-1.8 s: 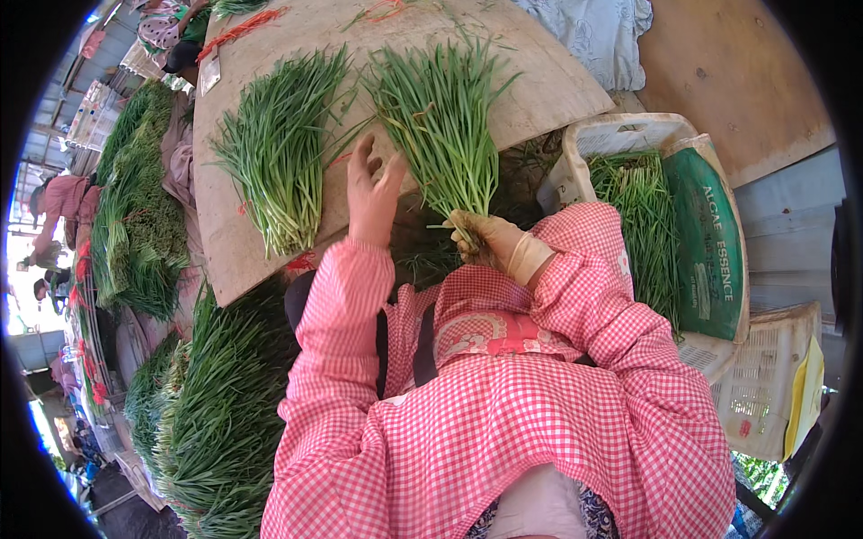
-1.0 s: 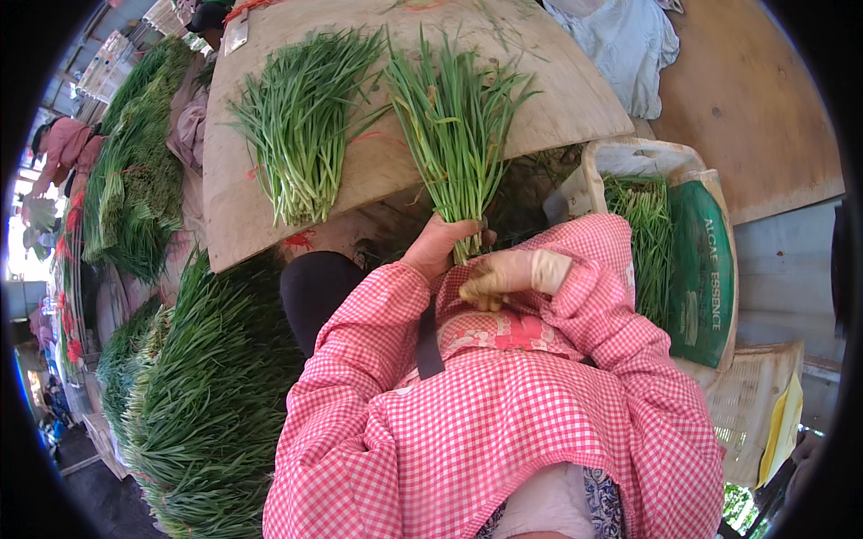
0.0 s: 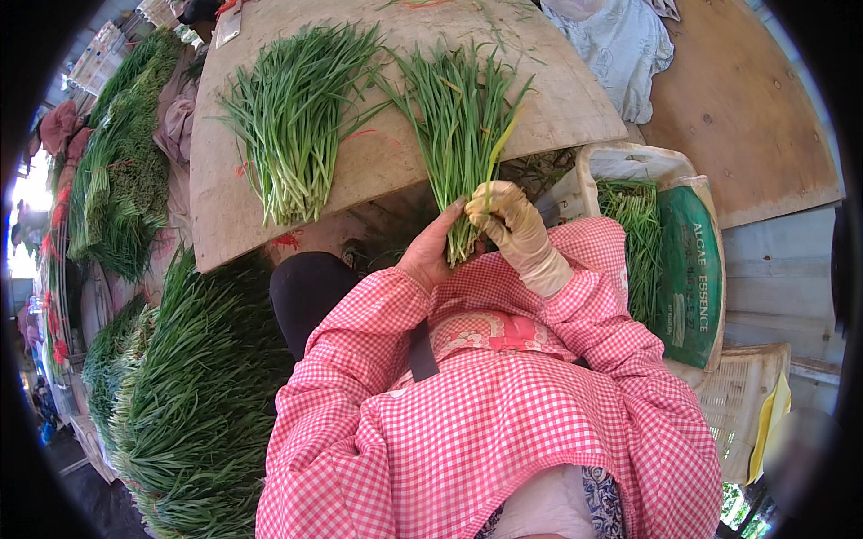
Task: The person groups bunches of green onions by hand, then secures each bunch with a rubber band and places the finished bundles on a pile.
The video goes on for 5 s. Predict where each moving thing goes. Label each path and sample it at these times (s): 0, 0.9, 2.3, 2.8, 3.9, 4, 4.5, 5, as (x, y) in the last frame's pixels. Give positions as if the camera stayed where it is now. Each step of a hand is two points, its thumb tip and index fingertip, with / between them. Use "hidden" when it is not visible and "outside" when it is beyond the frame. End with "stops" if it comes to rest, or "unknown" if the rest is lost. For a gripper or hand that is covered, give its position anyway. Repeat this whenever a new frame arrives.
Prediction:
left hand: (458, 202)/(475, 208) (467, 210)/(474, 215) (469, 208)/(475, 208) (463, 206)/(473, 207) (466, 203)/(475, 212) (464, 199)/(476, 207) (478, 220)/(475, 203) (483, 221)/(482, 203)
right hand: (475, 220)/(474, 208) (453, 286)/(444, 279) (501, 201)/(494, 210) (497, 257)/(508, 218) (623, 174)/(609, 170) (571, 218)/(575, 212) (464, 150)/(456, 112) (545, 111)/(501, 93)

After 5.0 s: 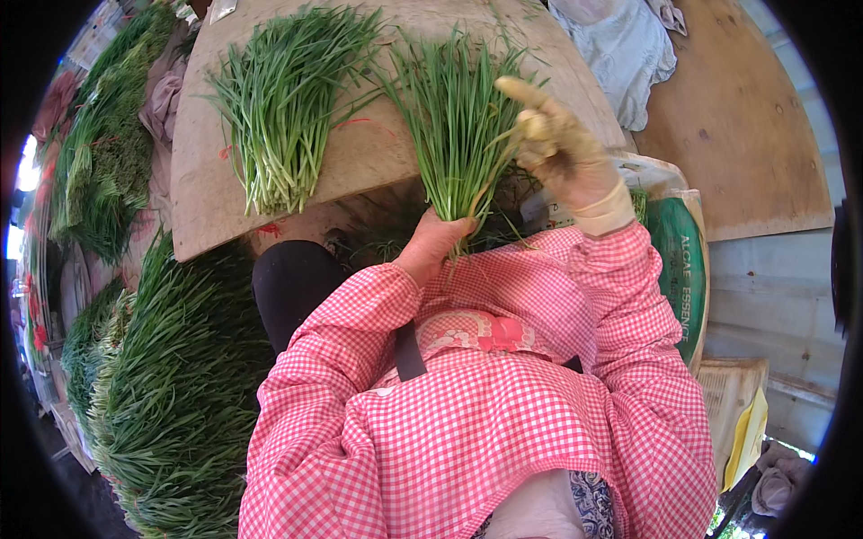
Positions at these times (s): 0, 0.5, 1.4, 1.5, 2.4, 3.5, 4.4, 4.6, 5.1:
bunch of green onions: (456, 132) (456, 130) (452, 135) (450, 136) (454, 126) (430, 128) (422, 123) (424, 122) (435, 127)
left hand: (474, 221)/(473, 201) (461, 208)/(467, 206) (469, 214)/(471, 202) (468, 214)/(469, 201) (448, 200)/(469, 205) (443, 200)/(450, 199) (439, 205)/(442, 204) (441, 204)/(444, 204) (458, 211)/(458, 204)
right hand: (558, 116)/(510, 92) (510, 216)/(510, 217) (466, 211)/(474, 226) (469, 209)/(470, 223) (471, 194)/(462, 186) (483, 192)/(478, 185) (578, 152)/(569, 150) (562, 169)/(547, 168) (470, 171)/(467, 178)

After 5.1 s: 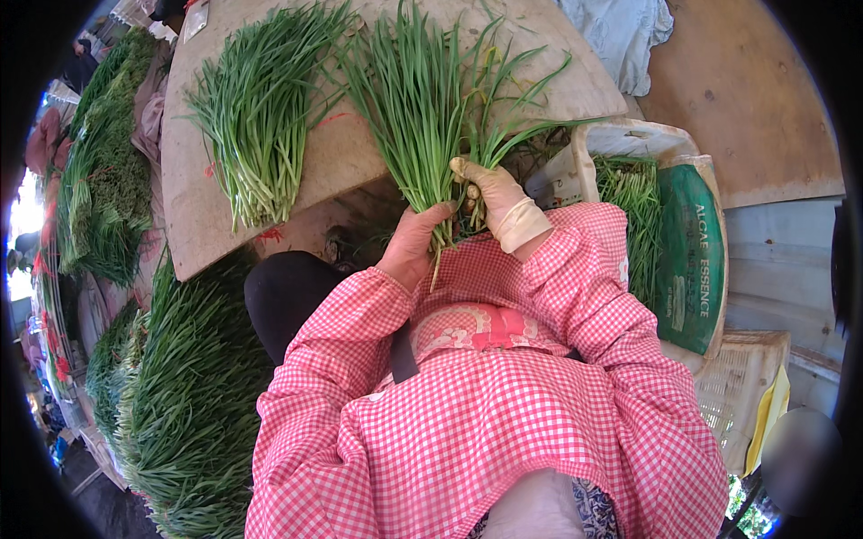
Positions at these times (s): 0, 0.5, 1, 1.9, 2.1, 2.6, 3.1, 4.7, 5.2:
bunch of green onions: (415, 115) (406, 108) (405, 112) (400, 112) (406, 109) (417, 112) (419, 116) (414, 118) (434, 122)
left hand: (450, 201)/(450, 193) (437, 186)/(453, 188) (444, 185)/(446, 184) (420, 169)/(438, 179) (415, 168)/(440, 179) (434, 175)/(455, 179) (443, 182)/(460, 184) (438, 188)/(447, 195) (474, 218)/(475, 203)
right hand: (458, 157)/(457, 164) (470, 193)/(449, 202) (529, 184)/(523, 164) (512, 243)/(490, 241) (615, 189)/(579, 166) (456, 204)/(454, 204) (485, 190)/(480, 207) (493, 183)/(491, 178) (517, 151)/(497, 140)

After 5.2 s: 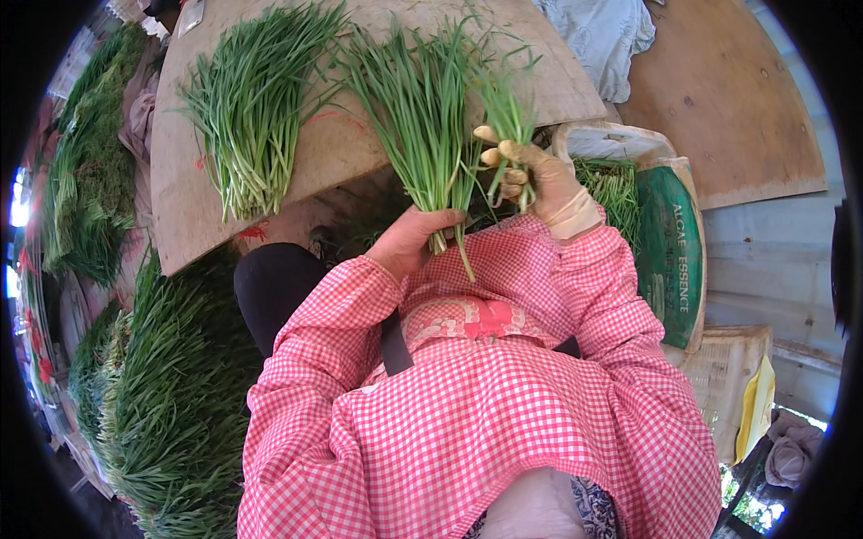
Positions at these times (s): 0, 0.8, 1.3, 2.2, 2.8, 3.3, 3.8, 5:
bunch of green onions: (423, 121) (402, 115) (406, 115) (409, 115) (401, 117) (407, 117) stops
left hand: (461, 214)/(462, 199) (446, 190)/(445, 185) (434, 188)/(445, 187) (427, 187)/(445, 194) (436, 192)/(452, 194) (430, 191)/(458, 191) (428, 191)/(448, 198) (423, 198)/(441, 190)
right hand: (503, 149)/(483, 140) (471, 208)/(473, 172) (476, 200)/(475, 172) (521, 156)/(507, 152) (449, 191)/(423, 168) (477, 172)/(469, 164) (444, 213)/(449, 209) (461, 189)/(423, 197)

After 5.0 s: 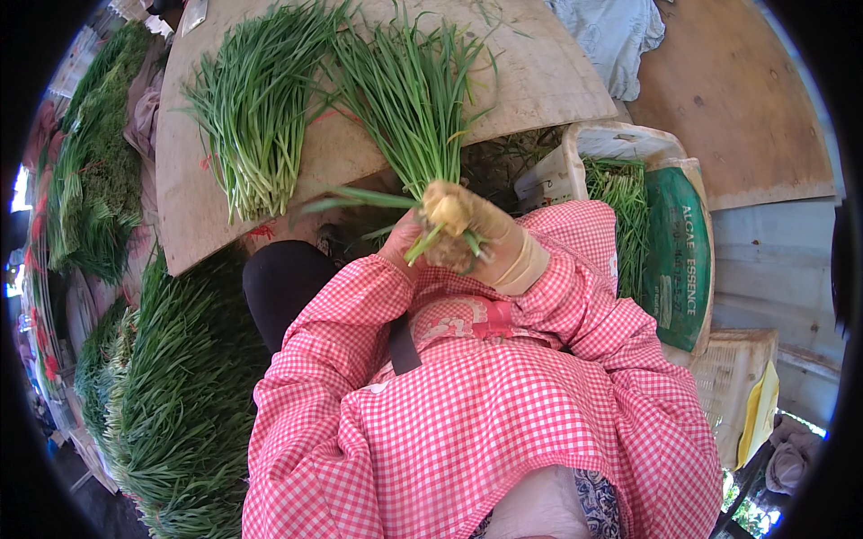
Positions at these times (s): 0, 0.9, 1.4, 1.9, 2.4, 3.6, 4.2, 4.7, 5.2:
bunch of green onions: (414, 110) (392, 102) (429, 103) (423, 106) (503, 135) (446, 111) (468, 108) (472, 116) (473, 116)
left hand: (432, 198)/(450, 190) (421, 174)/(423, 187) (456, 197)/(470, 190) (461, 195)/(462, 185) (436, 213)/(420, 163) (458, 202)/(450, 198) (459, 207)/(440, 189) (459, 200)/(470, 199) (463, 202)/(459, 185)
right hand: (470, 193)/(432, 200) (523, 172)/(526, 158) (473, 148)/(476, 141) (563, 146)/(569, 132) (440, 186)/(430, 180) (612, 53)/(599, 51) (437, 193)/(441, 177) (466, 185)/(464, 201) (460, 244)/(478, 241)

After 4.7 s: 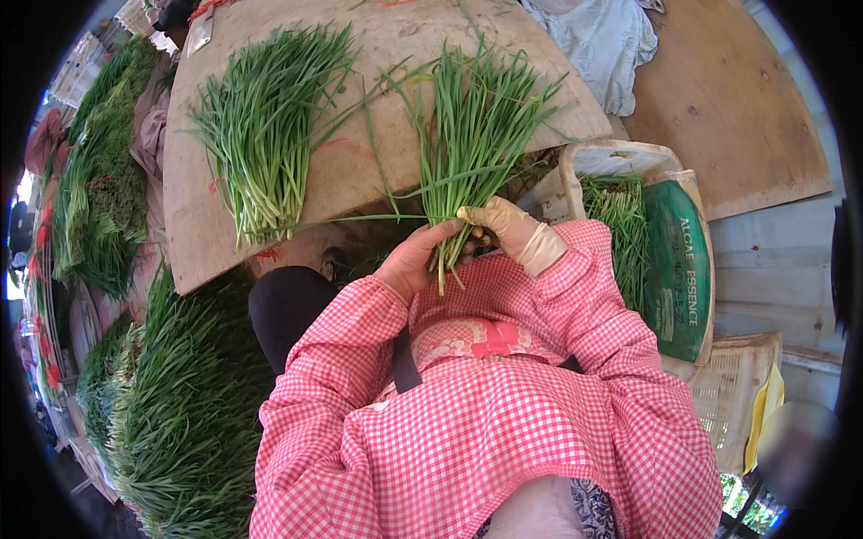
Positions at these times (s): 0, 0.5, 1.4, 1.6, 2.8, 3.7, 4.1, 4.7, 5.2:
bunch of green onions: (469, 141) (470, 141) (496, 160) (499, 159) (506, 183) (449, 136) (457, 139) (450, 136) (446, 130)
left hand: (459, 224)/(469, 223) (462, 225)/(458, 209) (432, 220)/(432, 201) (436, 215)/(435, 198) (450, 225)/(448, 198) (464, 212)/(467, 213) (463, 218)/(467, 217) (452, 215)/(455, 213) (440, 200)/(446, 205)
right hand: (464, 210)/(463, 225) (459, 268)/(478, 264) (384, 389)/(355, 375) (383, 413)/(350, 404) (400, 406)/(364, 398) (399, 370)/(360, 355) (478, 218)/(474, 183) (565, 105)/(572, 92) (518, 172)/(513, 158)

